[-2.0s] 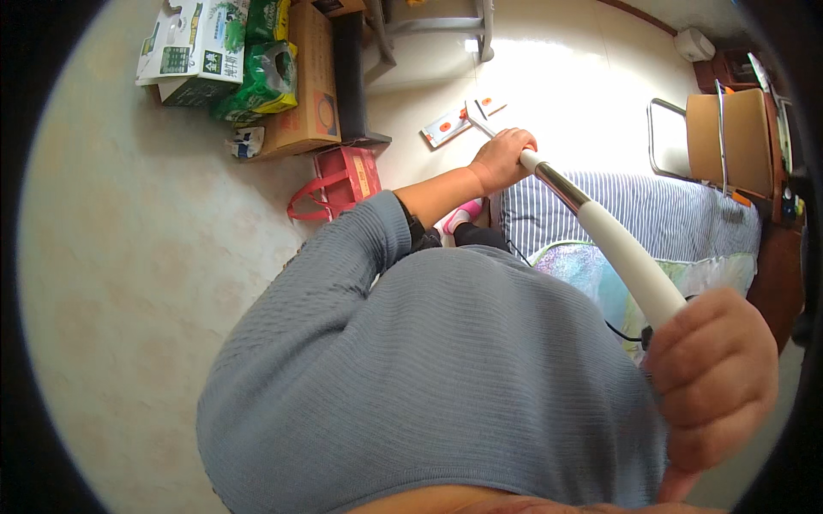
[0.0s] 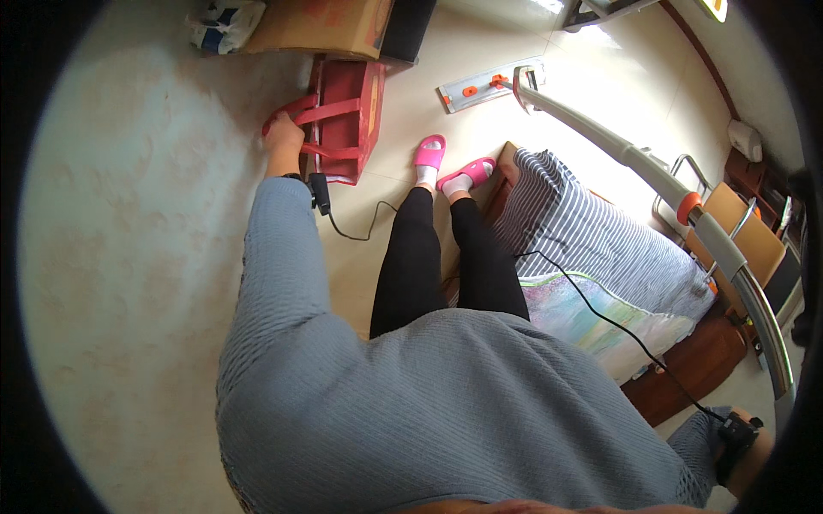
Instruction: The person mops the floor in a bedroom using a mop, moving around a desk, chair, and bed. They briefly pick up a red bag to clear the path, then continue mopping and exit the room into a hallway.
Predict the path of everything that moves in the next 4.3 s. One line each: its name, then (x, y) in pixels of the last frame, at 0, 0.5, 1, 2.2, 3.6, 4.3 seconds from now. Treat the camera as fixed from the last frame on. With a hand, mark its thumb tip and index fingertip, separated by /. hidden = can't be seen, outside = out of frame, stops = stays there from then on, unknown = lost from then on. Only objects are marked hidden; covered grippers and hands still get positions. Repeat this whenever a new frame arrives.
white flat mop with orange fittings: hidden hidden (701, 221) (713, 236) (695, 312) (717, 313)
red bag with handles: (345, 121) (346, 120) (352, 117) (493, 42) (456, 24) (456, 24)
left hand: (292, 126)/(286, 114) (302, 117)/(303, 110) (319, 145)/(316, 145) (480, 16)/(470, 27) (636, 291)/(643, 272) (668, 255)/(674, 250)

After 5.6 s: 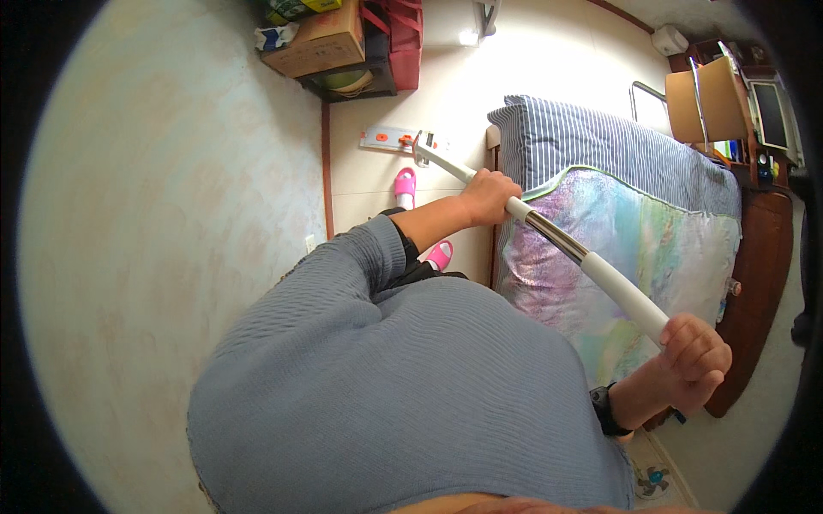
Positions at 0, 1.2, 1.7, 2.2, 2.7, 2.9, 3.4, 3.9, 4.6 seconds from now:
white flat mop with orange fittings: (516, 207) (363, 220) (323, 172) (409, 325) (511, 347) (503, 325) (442, 432) (441, 415) (433, 421)
left hand: (509, 211)/(509, 205) (423, 194)/(423, 186) (393, 141)/(390, 137) (441, 258)/(436, 253) (509, 276)/(508, 268) (511, 264)/(511, 254) (465, 374)/(464, 368) (467, 355)/(467, 349) (452, 375)/(446, 368)
right hand: (717, 380)/(689, 379) outside/(542, 506) (241, 276)/(313, 315) outside/(555, 494) (623, 482)/(609, 474) (588, 460)/(577, 457) outside outside outside

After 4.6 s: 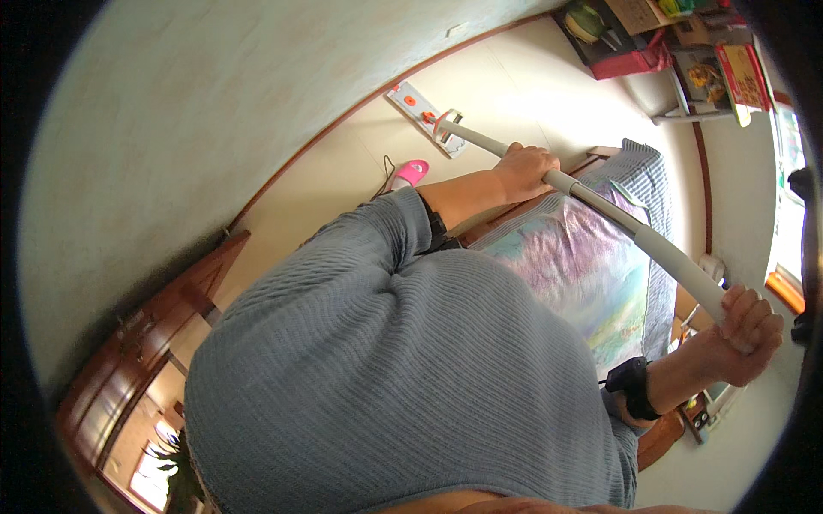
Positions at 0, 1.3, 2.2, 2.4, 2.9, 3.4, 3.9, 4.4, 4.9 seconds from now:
white flat mop with orange fittings: (557, 180) (454, 89) (368, 136) (476, 120) (562, 234) (527, 286) (571, 226) (449, 342) (462, 325)
left hand: (553, 186)/(551, 177) (471, 103)/(466, 95) (416, 128)/(406, 134) (512, 120)/(497, 121) (554, 229)/(550, 226) (522, 277)/(523, 273) (560, 232)/(569, 226) (455, 325)/(461, 318) (478, 302)/(477, 294)

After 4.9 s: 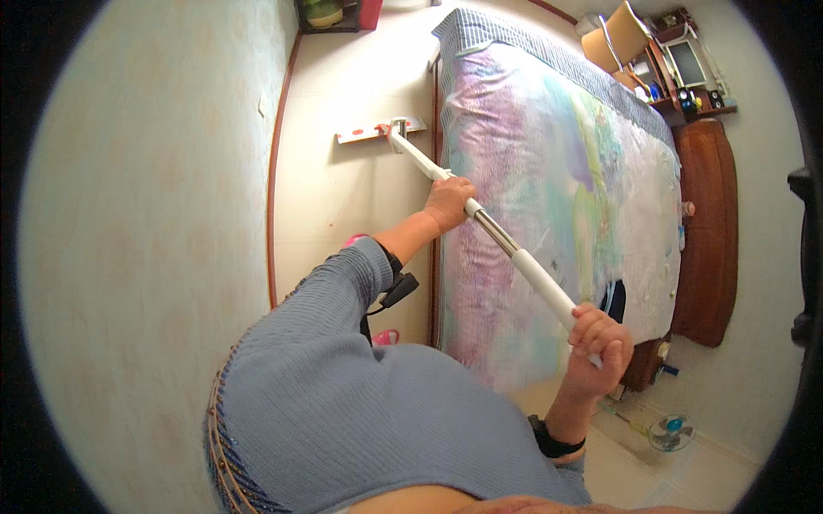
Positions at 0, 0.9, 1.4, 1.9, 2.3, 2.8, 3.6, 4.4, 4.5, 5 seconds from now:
white flat mop with orange fittings: (472, 207) (461, 77) (481, 98) (491, 183) (471, 120) (494, 264) (484, 413) (439, 253) (464, 314) (483, 451)
left hand: (476, 203)/(468, 199) (472, 108)/(465, 104) (475, 126)/(479, 123) (475, 207)/(477, 204) (469, 146)/(470, 141) (482, 269)/(486, 262) (461, 399)/(462, 393) (441, 240)/(436, 231) (453, 285)/(448, 277) (465, 409)/(465, 403)
right hand: (618, 337)/(596, 348) (551, 112)/(537, 134) (606, 151)/(590, 155) (693, 283)/(680, 290) (622, 202)/(600, 207) (599, 404)/(586, 412) outside (628, 338)/(607, 352) (656, 398)/(629, 413) (630, 505)/(607, 508)

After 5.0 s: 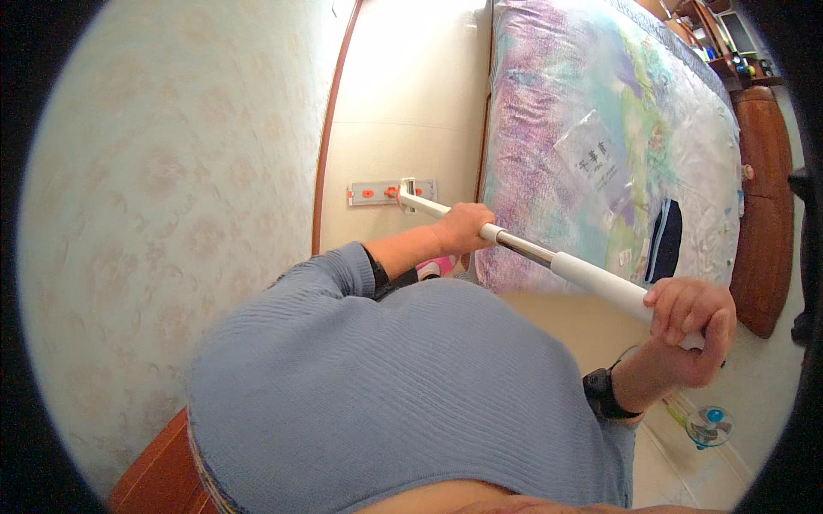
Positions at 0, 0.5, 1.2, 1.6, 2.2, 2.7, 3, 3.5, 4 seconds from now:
white flat mop with orange fittings: (490, 233) (510, 225) (506, 187) (487, 94) (447, 52) (488, 241) (468, 269) (392, 301) (411, 412)
left hand: (485, 240)/(485, 229) (519, 223)/(520, 217) (501, 213)/(507, 211) (491, 110)/(494, 111) (457, 67)/(458, 57) (493, 244)/(497, 225) (476, 249)/(481, 235) (440, 256)/(436, 242) (447, 349)/(444, 344)
right hand: (730, 308)/(690, 328) (728, 372)/(690, 374) (525, 318)/(541, 294) (519, 185)/(529, 153) (548, 90)/(510, 61) (644, 352)/(604, 307) (607, 402)/(613, 375) outside/(527, 508) outside

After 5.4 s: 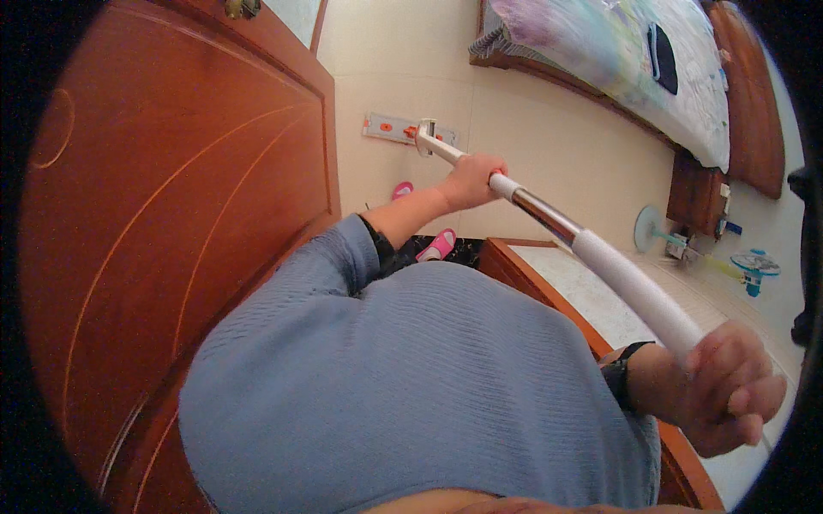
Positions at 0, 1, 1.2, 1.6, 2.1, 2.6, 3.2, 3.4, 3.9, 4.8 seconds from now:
white flat mop with orange fittings: (503, 186) (491, 261) (512, 288) (463, 344) (425, 375) (401, 456) (359, 462) (348, 454) (366, 471) (374, 471)
left hand: (500, 188)/(499, 178) (481, 221)/(475, 209) (493, 245)/(488, 233) (476, 304)/(469, 293) (448, 311)/(450, 302) (418, 398)/(420, 393) (386, 414)/(386, 410) (375, 408)/(376, 405) (384, 436)/(383, 434) (375, 461)/(381, 451)
right hand: (743, 444)/(727, 410) (694, 400)/(671, 380) (700, 421)/(681, 404) (592, 513)/(586, 498) (460, 513)/(455, 503) outside outside outside outside outside

